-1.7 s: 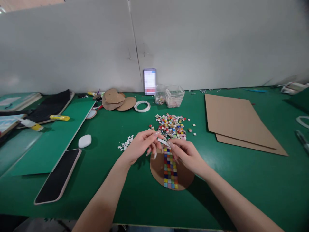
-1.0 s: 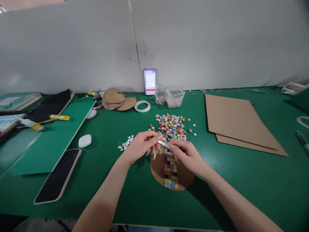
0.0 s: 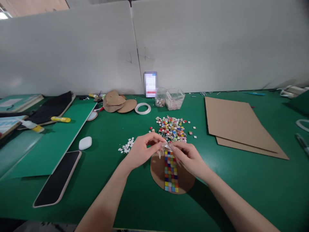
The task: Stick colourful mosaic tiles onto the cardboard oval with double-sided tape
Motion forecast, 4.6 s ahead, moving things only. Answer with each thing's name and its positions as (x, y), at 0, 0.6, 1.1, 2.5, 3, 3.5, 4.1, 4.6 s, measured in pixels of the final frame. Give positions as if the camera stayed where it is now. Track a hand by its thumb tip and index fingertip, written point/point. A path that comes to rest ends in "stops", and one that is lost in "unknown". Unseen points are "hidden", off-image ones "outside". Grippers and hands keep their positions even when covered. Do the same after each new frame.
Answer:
white double-sided tape roll: (167, 147) (164, 146) (165, 147) (180, 152) (178, 153) (181, 148) stops
left hand: (163, 144)/(165, 144) (161, 137)/(166, 133) (163, 139)/(167, 136) (174, 148)/(174, 138) (175, 150)/(172, 137) (170, 152)/(170, 158) (168, 154)/(169, 158) (167, 155)/(169, 160)
right hand: (171, 146)/(166, 153) (170, 148)/(166, 154) (170, 148)/(167, 155) (170, 147)/(174, 162) (172, 150)/(177, 164) (174, 143)/(178, 155) (173, 146)/(173, 153) (174, 146)/(176, 155)

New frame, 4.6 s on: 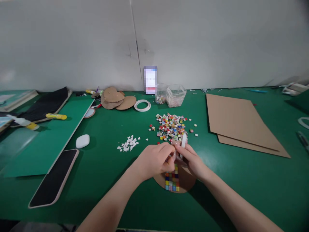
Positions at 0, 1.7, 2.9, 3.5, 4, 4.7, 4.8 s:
small grey-blue mosaic tile: (174, 154) (175, 154) (175, 154) (178, 152) (180, 150) stops
left hand: (169, 155)/(170, 160) (170, 158)/(171, 161) (168, 158)/(169, 161) (170, 157)/(171, 160) (159, 143)/(160, 146) (136, 136)/(134, 139) (137, 136)/(135, 139)
right hand: (176, 145)/(177, 154) (176, 146)/(170, 146) (175, 146)/(170, 151) (174, 144)/(175, 152) (178, 144)/(182, 158) (177, 140)/(185, 159) (177, 141)/(186, 160)

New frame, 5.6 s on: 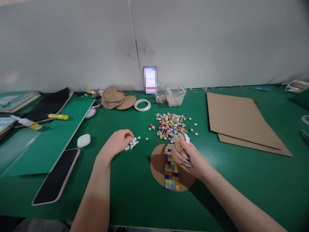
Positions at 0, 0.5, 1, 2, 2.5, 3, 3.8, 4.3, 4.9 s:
white double-sided tape roll: (186, 141) (187, 140) (184, 144) (191, 138) (182, 142) (191, 139) (187, 138) (185, 138) (194, 136)
small grey-blue mosaic tile: (179, 145) (179, 143) (170, 145) (163, 139) (162, 146) stops
left hand: (131, 137)/(134, 140) (138, 129)/(136, 135) (163, 139)/(161, 150) (162, 138)/(157, 148) (161, 143)/(157, 149) (162, 143)/(160, 149) (163, 143)/(160, 147) (161, 144)/(160, 146) (155, 135)/(151, 143)
right hand: (178, 138)/(186, 156) (180, 135)/(185, 151) (177, 139)/(176, 155) (171, 140)/(176, 150) (167, 144)/(177, 155) (176, 135)/(177, 145) (172, 137)/(172, 147) (171, 139)/(172, 149) (180, 134)/(182, 145)

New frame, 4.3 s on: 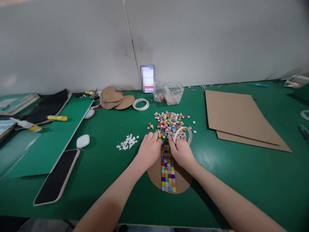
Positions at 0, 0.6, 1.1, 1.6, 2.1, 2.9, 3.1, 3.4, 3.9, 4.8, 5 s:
white double-sided tape roll: (183, 137) (191, 134) (192, 134) (192, 134) (192, 135) (178, 140) (180, 139) (183, 139) (184, 140) (182, 139) (181, 138)
small red mosaic tile: (157, 141) (157, 141) (157, 141) (157, 140) (156, 134) hidden hidden hidden hidden (168, 136) (167, 136)
left hand: (160, 143)/(159, 145) (153, 134)/(149, 141) (152, 137)/(153, 135) (157, 142)/(158, 140) (157, 137)/(160, 132) (168, 144)/(172, 135) (168, 146)/(174, 136) (168, 145)/(173, 135) (170, 145)/(176, 136) (168, 140)/(171, 131) (166, 139)/(171, 131)
right hand: (169, 138)/(171, 147) (177, 132)/(180, 143) (180, 132)/(183, 143) (180, 131)/(181, 143) (179, 132)/(181, 144) (169, 138)/(172, 150) (170, 138)/(171, 149) (170, 138)/(171, 147) (172, 136)/(170, 145) (170, 138)/(167, 143) (169, 138)/(167, 144)

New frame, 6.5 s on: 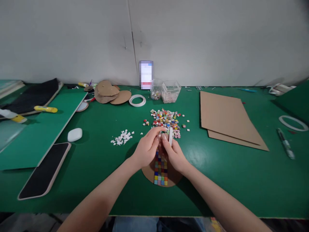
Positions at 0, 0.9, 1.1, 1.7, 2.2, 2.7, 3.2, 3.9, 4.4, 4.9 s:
white double-sided tape roll: (171, 136) (170, 136) (170, 136) (195, 128) (171, 135) (181, 133) (181, 133) (179, 142) (188, 135) (186, 134)
cardboard oval with mosaic strip: (162, 164) (162, 164) (162, 164) (162, 164) (162, 164) (162, 164) (162, 164) (164, 165) (165, 166) (166, 169)
left hand: (159, 137)/(166, 130) (156, 138)/(165, 131) (156, 137)/(164, 130) (149, 127)/(152, 121) (163, 139)/(161, 128) (156, 140)/(154, 139) (154, 143)/(153, 140) (155, 138)/(151, 142) (159, 140)/(153, 144) (158, 150)/(150, 148)
right hand: (163, 137)/(163, 147) (162, 139)/(162, 148) (161, 139)/(162, 148) (183, 122)/(178, 132) (164, 135)/(165, 151) (171, 128)/(171, 141) (169, 130)/(169, 142) (176, 126)/(175, 145) (183, 124)/(175, 140) (176, 127)/(171, 142)

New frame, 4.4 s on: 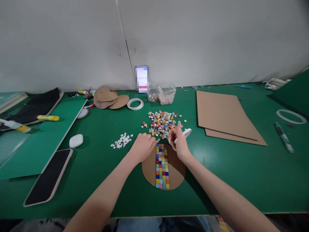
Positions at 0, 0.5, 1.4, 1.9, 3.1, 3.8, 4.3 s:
cardboard oval with mosaic strip: (164, 166) (165, 169) (166, 170) (167, 175) stops
left hand: (157, 142)/(152, 146) (156, 151)/(149, 150) (155, 153)/(150, 148) (156, 159)/(150, 151) (145, 146)/(147, 152) (153, 150)/(153, 154) (152, 152)/(155, 147)
right hand: (178, 124)/(172, 140) (172, 128)/(168, 143) (172, 127)/(169, 142) (168, 130)/(167, 144) stops

